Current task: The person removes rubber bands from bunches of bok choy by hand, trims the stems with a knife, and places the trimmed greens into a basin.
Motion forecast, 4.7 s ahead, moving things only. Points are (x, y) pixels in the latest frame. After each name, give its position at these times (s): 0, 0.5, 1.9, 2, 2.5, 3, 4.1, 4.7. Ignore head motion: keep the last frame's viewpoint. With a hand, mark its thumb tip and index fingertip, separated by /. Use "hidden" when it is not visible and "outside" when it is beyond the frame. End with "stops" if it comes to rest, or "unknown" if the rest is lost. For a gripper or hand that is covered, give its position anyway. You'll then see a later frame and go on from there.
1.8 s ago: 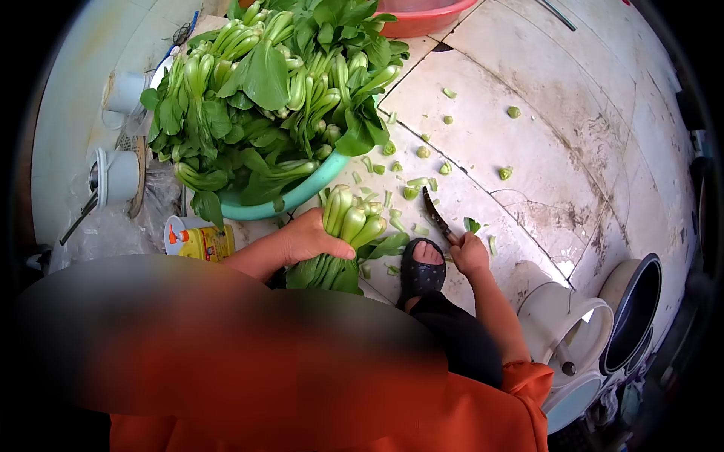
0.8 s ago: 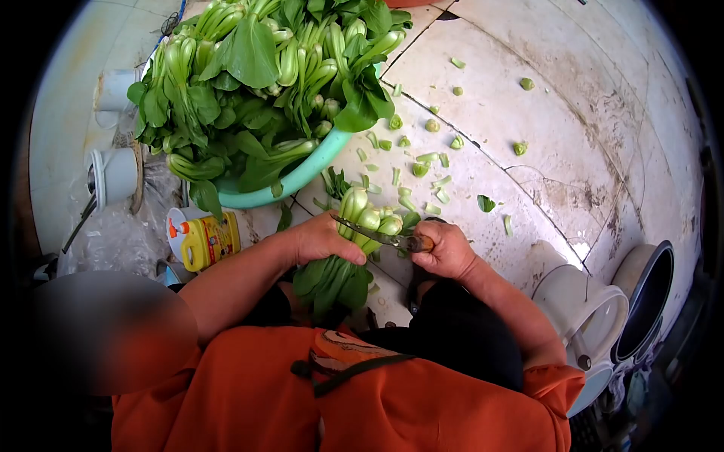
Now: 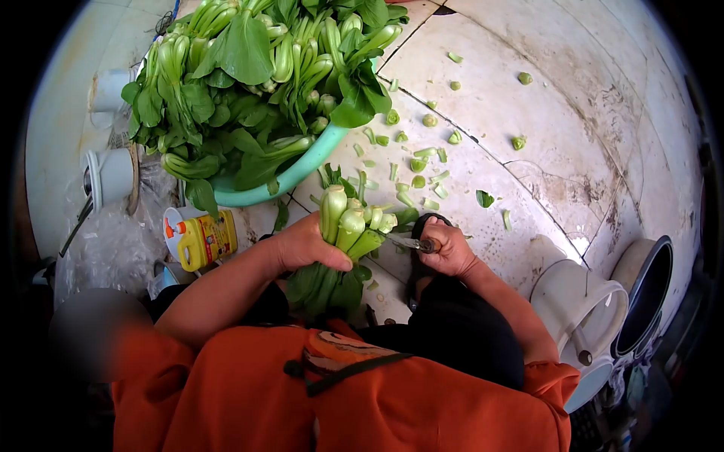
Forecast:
curved knife with wooden handle: (409, 243) (386, 245) (386, 246) (386, 249) (381, 248) (406, 246) (409, 232) (438, 221)
bunch of bok choy: (342, 249) (350, 257) (352, 258) (349, 259) (354, 260) (361, 261) (365, 265) (378, 213)
left hand: (348, 268)/(369, 222) (356, 277)/(384, 249) (368, 273)/(381, 246) (365, 275)/(379, 240) (375, 277)/(385, 250) (378, 275)/(375, 250) (379, 285)/(388, 249) (394, 180)/(395, 164)
right hand: (422, 255)/(432, 248) (403, 248)/(411, 237) (410, 251)/(408, 237) (411, 252)/(409, 238) (404, 249)/(407, 239) (420, 251)/(418, 243) (423, 247)/(427, 244) (434, 234)/(437, 234)

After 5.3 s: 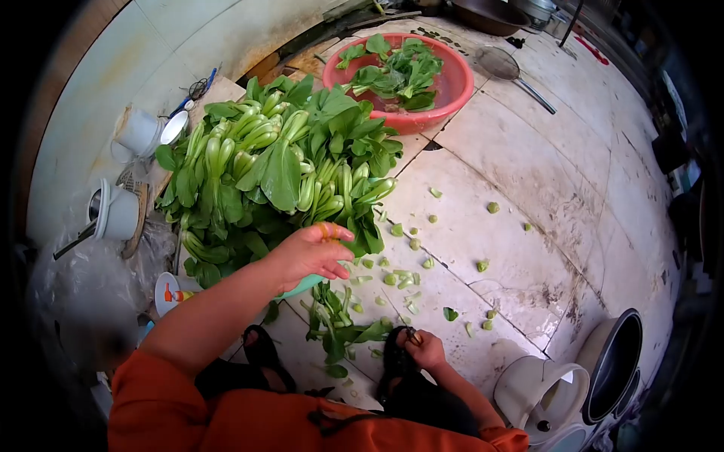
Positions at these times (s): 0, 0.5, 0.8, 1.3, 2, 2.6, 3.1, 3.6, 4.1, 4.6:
curved knife with wooden handle: (409, 331) (417, 315) stops
bunch of bok choy: hidden hidden hidden (211, 151) (156, 220) (138, 234) (143, 234) (164, 236) (147, 234) (136, 267)
left hand: (347, 251)/(349, 239) (218, 326)/(227, 303) (192, 280)/(203, 264) (182, 265)/(195, 253) (161, 238)/(178, 227) (133, 233)/(139, 213) (133, 243)/(145, 216) (157, 241)/(169, 214) (144, 233)/(147, 214) (140, 274)/(150, 227)
right hand: (408, 344)/(409, 341) (426, 334)/(434, 324) (383, 281)/(383, 272) (202, 148)/(220, 126) (136, 197)/(146, 188) (178, 158)/(192, 144) (145, 235)/(147, 209) (193, 152)/(215, 133) (179, 145)/(188, 126) (122, 260)/(119, 225)

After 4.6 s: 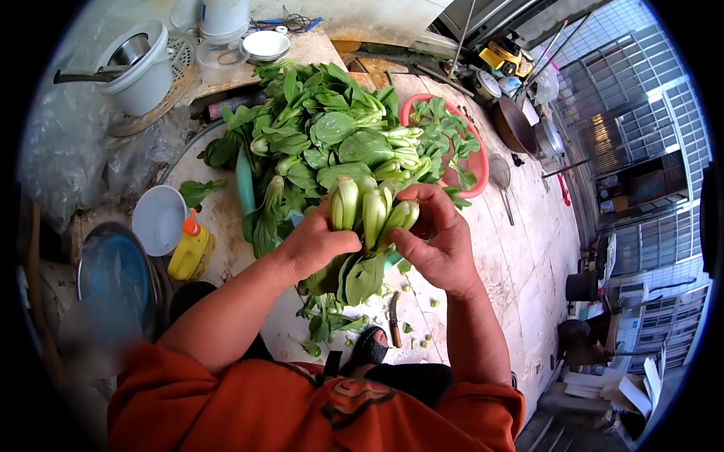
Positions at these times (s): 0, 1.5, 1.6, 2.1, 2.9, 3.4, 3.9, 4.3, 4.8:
curved knife with wooden handle: (394, 319) (392, 314) (393, 314) (379, 319) (381, 330) (380, 333) (385, 336) (381, 332) (376, 333)
bunch of bok choy: (362, 235) (288, 313) (291, 313) (293, 318) (294, 328) (296, 336) (295, 337) (285, 324) (293, 334)
left hand: (360, 244)/(371, 197) (393, 330)/(390, 314) (394, 328)/(390, 314) (395, 329)/(390, 322) (401, 336)/(399, 326) (405, 344)/(403, 337) (413, 344)/(409, 339) (393, 336)/(391, 324) (396, 343)/(395, 330)
right hand: (394, 234)/(404, 199) (397, 332)/(400, 331) (399, 332)/(400, 331) (398, 336)/(400, 328) (392, 338)/(394, 334) (395, 335)/(397, 328) (392, 338)/(395, 333) (396, 335)/(397, 332) (388, 336)/(390, 331)

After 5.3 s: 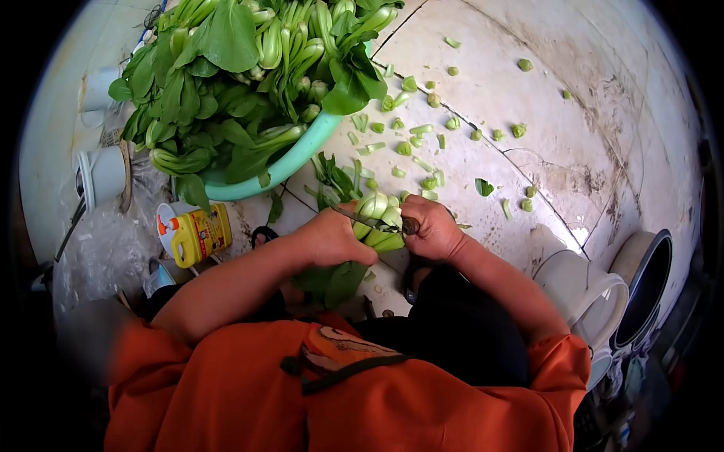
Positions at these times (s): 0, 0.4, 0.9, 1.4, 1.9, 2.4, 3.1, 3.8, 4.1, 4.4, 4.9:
curved knife with wooden handle: (378, 224) (398, 218) (400, 215) (437, 209) (438, 210) (455, 190) (463, 200) stops
bunch of bok choy: (360, 244) (364, 241) (359, 236) (370, 210) outside stops
bunch of bok choy: hidden hidden hidden hidden hidden hidden hidden (152, 108) (127, 173) (114, 164) (114, 167)
left hand: (372, 261)/(375, 227) (373, 255)/(368, 223) (370, 248)/(365, 200) (383, 185)/(385, 163) outside (205, 248)/(215, 217) (175, 250)/(188, 208) (137, 205)/(131, 165) (144, 180)/(145, 156) (108, 181)/(120, 155) (99, 171)/(116, 155)
right hand: (402, 231)/(401, 226) (417, 236)/(419, 229) (419, 233)/(421, 226) (436, 229)/(435, 225) (436, 229)/(438, 224) (460, 220)/(469, 209) (374, 84)/(362, 47) (148, 92)/(138, 80) (106, 187)/(99, 166) (107, 54)/(124, 43) (168, 22)/(189, 7)

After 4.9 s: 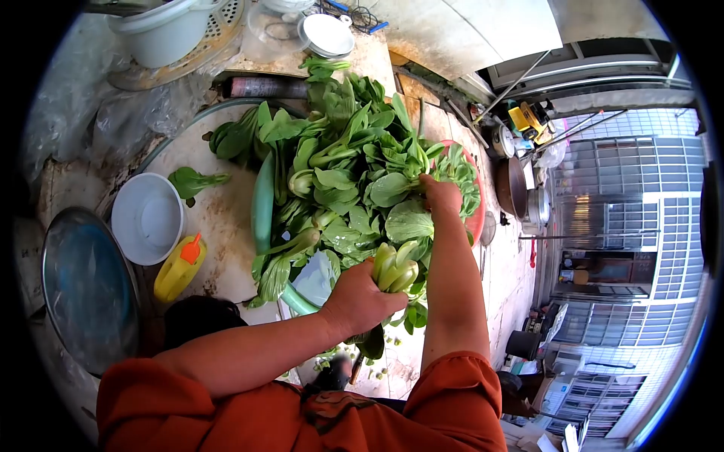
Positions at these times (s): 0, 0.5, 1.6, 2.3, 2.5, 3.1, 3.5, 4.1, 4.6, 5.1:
bunch of bok choy: (382, 288) (404, 281) (364, 299) (375, 288) (391, 325) (396, 396) (402, 411) (370, 387) (359, 371) (359, 372)
left hand: (402, 299)/(391, 283) (408, 299)/(416, 248) (381, 299)/(374, 284) (374, 284)/(391, 272) (395, 319)/(420, 305) (416, 402)/(419, 378) (418, 414)/(425, 394) (378, 393)/(378, 373) (366, 378)/(365, 363) (367, 377)/(364, 365)
right hand: (423, 175)/(431, 196) (437, 250)/(453, 235) (400, 142)/(401, 156) (398, 307)/(418, 261) (414, 342)/(439, 304) (394, 418)/(427, 387) (398, 434)/(430, 399) (370, 375)/(373, 370) (357, 379)/(356, 376) (377, 385)/(378, 379)

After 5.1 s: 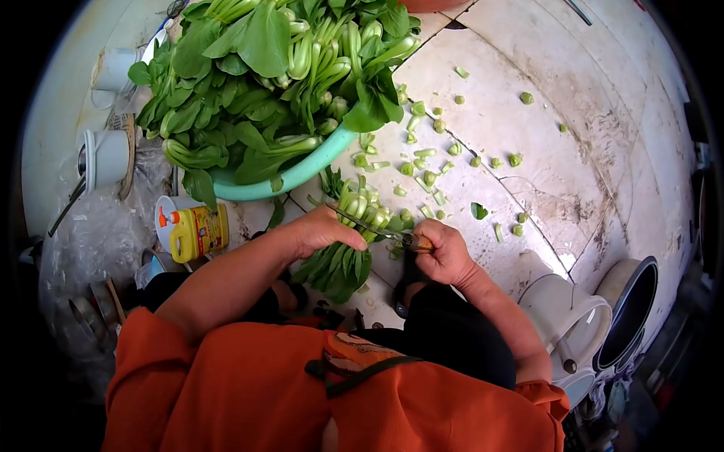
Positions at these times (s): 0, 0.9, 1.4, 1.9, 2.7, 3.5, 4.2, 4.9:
curved knife with wooden handle: (382, 233) (407, 235) (398, 250) (393, 293) (416, 241) (389, 257) (400, 250) (400, 245)
bunch of bok choy: (346, 241) (343, 247) (346, 250) (372, 268) (360, 267) (366, 258) (370, 257) (357, 240)
left hand: (362, 245)/(372, 226) (349, 255)/(367, 233) (350, 259)/(377, 236) (368, 296)/(403, 273) (344, 300)/(389, 270) (377, 279)/(383, 255) (381, 276)/(376, 256) (370, 250)/(358, 229)
right hand: (425, 255)/(419, 243) (430, 258)/(429, 251) (421, 261)/(420, 254) (408, 267)/(403, 255) (424, 254)/(427, 250) (414, 254)/(413, 250) (420, 257)/(420, 253) (421, 257)/(422, 254)

